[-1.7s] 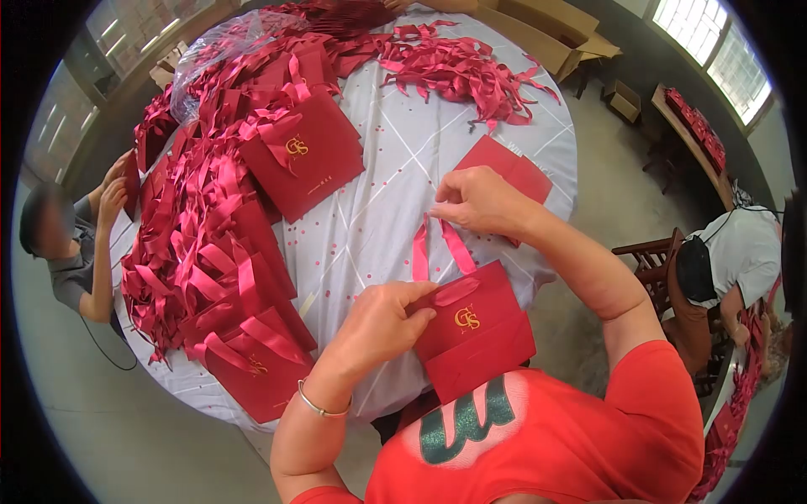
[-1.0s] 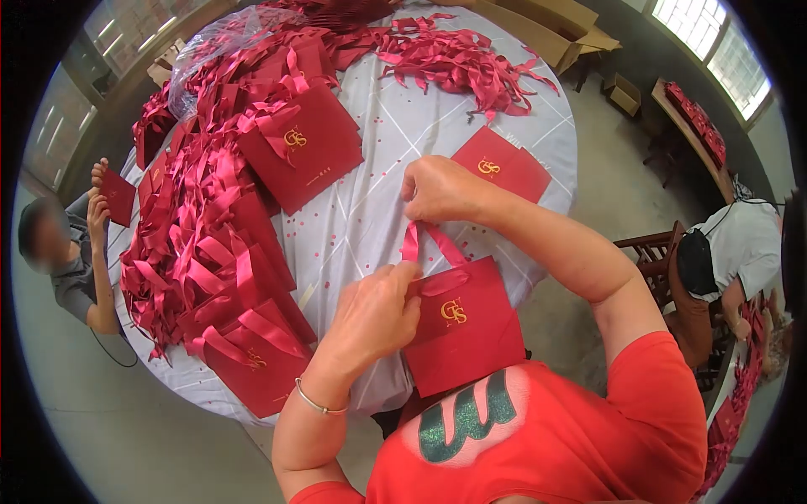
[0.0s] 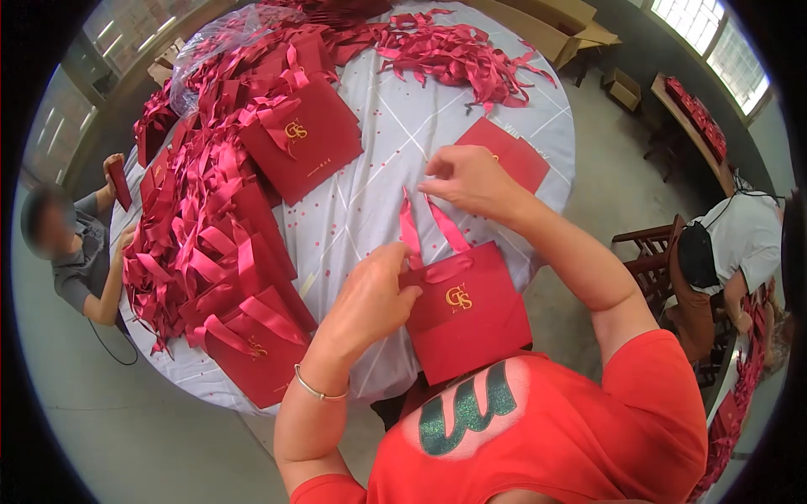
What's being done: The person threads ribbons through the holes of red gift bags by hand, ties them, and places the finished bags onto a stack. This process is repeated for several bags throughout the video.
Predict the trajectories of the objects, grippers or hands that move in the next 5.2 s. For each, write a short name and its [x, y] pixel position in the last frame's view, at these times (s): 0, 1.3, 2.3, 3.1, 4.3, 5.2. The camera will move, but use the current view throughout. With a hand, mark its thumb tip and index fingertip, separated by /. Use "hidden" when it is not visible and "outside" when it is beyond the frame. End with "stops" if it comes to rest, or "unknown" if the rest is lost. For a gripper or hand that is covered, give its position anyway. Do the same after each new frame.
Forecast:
red paper gift bag: [464, 314] [429, 293] [430, 292] [424, 322] [426, 325] [429, 334]
pink satin ribbon: [449, 249] [392, 225] [387, 184] [355, 238] stops
pink satin ribbon: [477, 136] hidden hidden [444, 177] [446, 197] [434, 194]
left hand: [411, 290]/[406, 252] [386, 248]/[382, 245] [406, 259]/[393, 238] [407, 271]/[405, 266] [416, 275]/[421, 278] [413, 284]/[418, 280]
right hand: [424, 187]/[433, 173] [428, 363]/[416, 342] [482, 103]/[487, 99] [447, 254]/[444, 245] [443, 283]/[442, 271] [435, 282]/[438, 269]

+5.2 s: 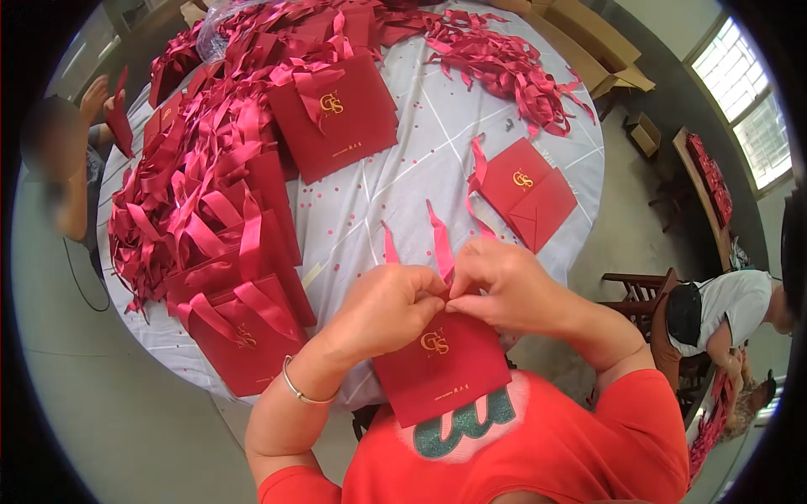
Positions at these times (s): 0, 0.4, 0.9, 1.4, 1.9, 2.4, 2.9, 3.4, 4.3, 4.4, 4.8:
pink satin ribbon: [475, 212] [474, 203] [482, 219] [481, 210] [474, 265] [472, 274] [466, 271] [468, 270] [461, 295] [463, 296] [460, 264]
left hand: [431, 299]/[436, 296] [446, 303]/[430, 294] [457, 312]/[440, 303] [455, 316]/[443, 301] [455, 314]/[444, 299] [454, 311]/[444, 297] [452, 309]/[441, 295] [449, 307]/[443, 293] [430, 294]/[435, 279] [427, 295]/[435, 280] [429, 295]/[436, 289]
right hand: [457, 303]/[463, 291] [454, 280]/[460, 279] [448, 303]/[476, 293] [449, 296]/[463, 293] [429, 205]/[438, 207] [430, 232]/[440, 231] [432, 212]/[442, 215] [461, 237]/[487, 238] [490, 271]/[474, 257] [476, 283]/[466, 266] [476, 288]/[470, 276]

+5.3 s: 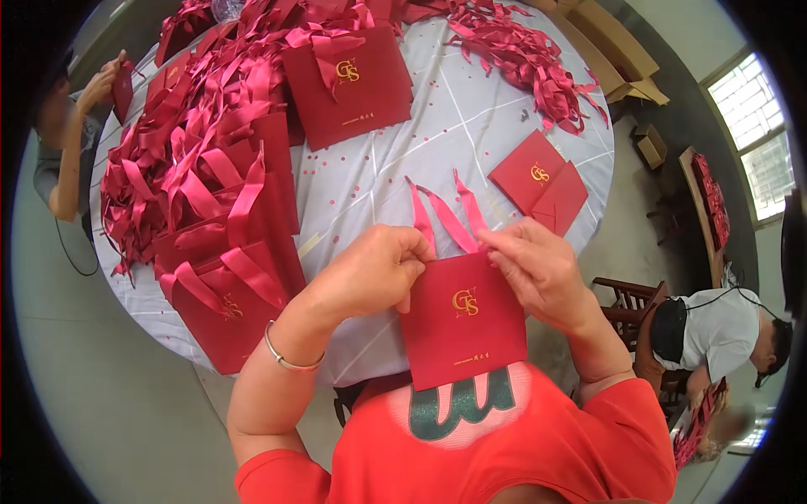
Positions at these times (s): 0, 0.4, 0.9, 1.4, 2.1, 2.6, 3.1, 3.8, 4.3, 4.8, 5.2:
red paper gift bag: [464, 319] [463, 319] [465, 325] [464, 327] [466, 334] [471, 338] [473, 344] [472, 344] [469, 344] [474, 345] [486, 348]
pink satin ribbon: [480, 232] [480, 233] [509, 250] [513, 253] [517, 261] [482, 239] [487, 248] [487, 254] [490, 256] [523, 276] [486, 287]
left hand: [418, 267]/[428, 269] [423, 262]/[433, 270] [422, 264]/[432, 272] [428, 264]/[436, 275] [432, 269]/[439, 278] [442, 273]/[448, 284] [429, 290]/[446, 291] [438, 292]/[443, 289] [440, 290]/[444, 284] [440, 292]/[446, 287] [441, 299]/[448, 295]
right hand: [492, 261]/[485, 235] [467, 277]/[466, 266] [465, 291]/[462, 279] [462, 289]/[463, 283] [462, 294]/[472, 297] [484, 272]/[485, 265] [488, 287]/[489, 274] [468, 300]/[467, 293] [470, 297]/[468, 295] [461, 305]/[464, 301] [461, 307]/[470, 294]

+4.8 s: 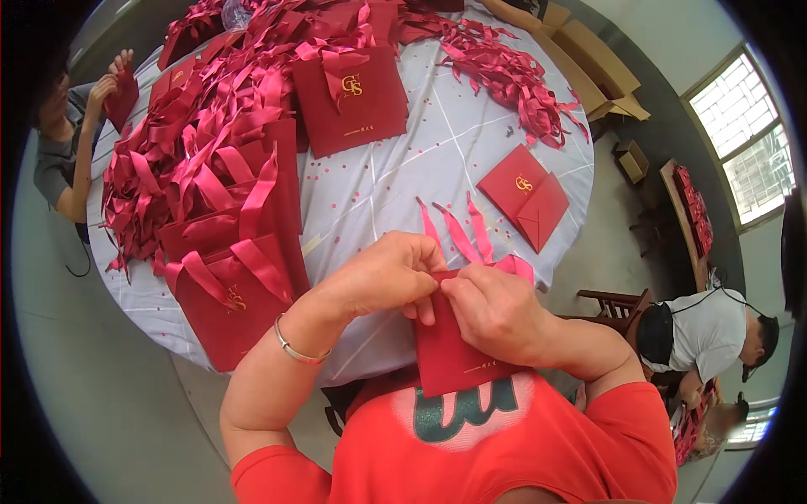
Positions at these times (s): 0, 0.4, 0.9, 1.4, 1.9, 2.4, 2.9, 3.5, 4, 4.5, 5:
pink satin ribbon: [458, 234] [458, 234] [458, 234] [458, 234] [477, 262] [450, 241] stops
pink satin ribbon: [512, 267] [481, 278] [500, 287] [497, 300] [504, 308] [486, 282] [464, 283] [482, 285] [488, 285] [460, 285] [454, 271]
left hand: [437, 285]/[442, 280] [438, 290]/[444, 287] [448, 286]/[444, 283] [443, 296]/[439, 282] [443, 304]/[441, 289] [441, 294]/[449, 276] [440, 288]/[460, 272] [452, 290]/[456, 291] [452, 290]/[455, 289] [446, 288]/[451, 273] [413, 249]/[383, 254]
right hand: [457, 296]/[459, 291] [458, 296]/[464, 284] [454, 272]/[438, 272] [449, 288]/[428, 284] [448, 266]/[428, 242] [445, 226]/[441, 215] [482, 298]/[479, 284] [492, 277]/[494, 267] [425, 247]/[434, 252] [421, 203]/[429, 200] [494, 258]/[505, 258]

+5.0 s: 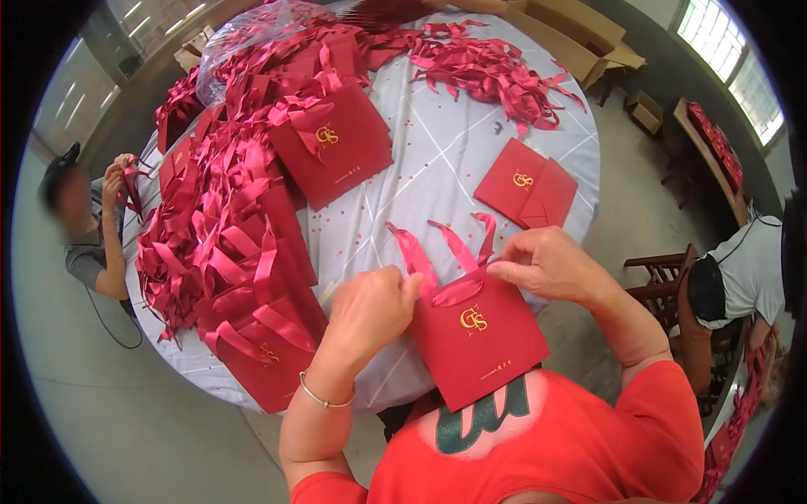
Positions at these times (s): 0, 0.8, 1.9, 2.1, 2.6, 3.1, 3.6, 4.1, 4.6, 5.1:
red paper gift bag: [479, 335] [478, 351] [330, 155] stops
red paper gift bag: [526, 188] [526, 188] [526, 188] [526, 188] [525, 195] [530, 182] [460, 229] [422, 243] [432, 253] [439, 289]
pink satin ribbon: [456, 292] [454, 306] [313, 125] stops
left hand: [414, 279]/[390, 288] [430, 276]/[411, 284] [413, 274]/[387, 240] [417, 280]/[400, 259] [426, 286]/[413, 265] [433, 283]/[423, 251] [411, 265]/[384, 225] [358, 247]/[351, 205] [361, 253]/[363, 222] [402, 255]/[407, 236]
right hand: [495, 270]/[510, 266] [470, 285]/[476, 275] [371, 128]/[374, 93] [465, 158]/[462, 136] [502, 223]/[509, 144] [528, 210]/[497, 115] [463, 268]/[421, 146] [416, 273]/[435, 151] [461, 233]/[468, 187] [438, 251]/[454, 224]

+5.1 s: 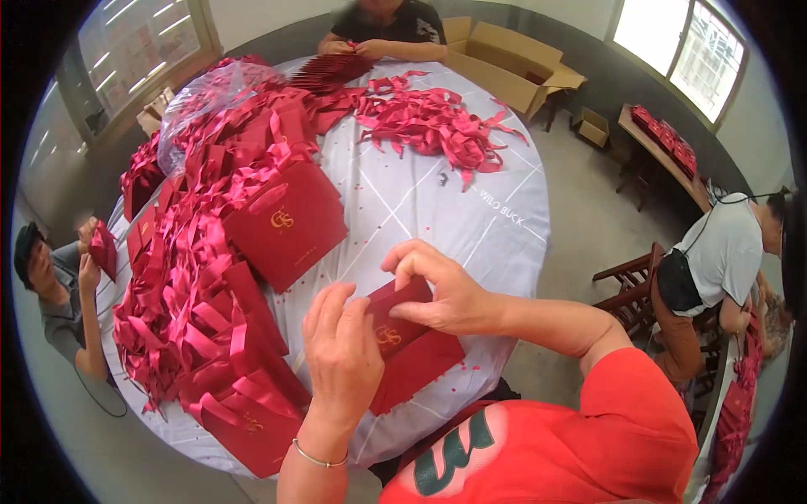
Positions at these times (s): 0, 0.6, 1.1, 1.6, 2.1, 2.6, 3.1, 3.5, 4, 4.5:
red paper gift bag: [403, 345] [413, 363] [415, 365] [415, 378] [415, 371] [412, 372] [408, 379] [404, 385] [421, 385] [428, 383]
pink satin ribbon: hidden [465, 162] [457, 244] [460, 274] [462, 271] [459, 279] [454, 278] [450, 271] [468, 315] [447, 312]
left hand: [362, 320]/[364, 303] [380, 331]/[370, 327] [398, 335]/[382, 325] [401, 347]/[407, 343] [398, 350]/[410, 339] [398, 351]/[410, 335] [393, 353]/[406, 340] [395, 355]/[405, 340] [416, 355]/[408, 342] [416, 354]/[408, 345]
right hand: [396, 311]/[406, 285] [473, 189]/[466, 182] [427, 289]/[423, 287] [428, 341]/[423, 325] [434, 341]/[432, 328] [424, 340]/[425, 336] [417, 338]/[425, 338] [411, 339]/[418, 331] [418, 338]/[406, 340] [385, 292]/[377, 285]

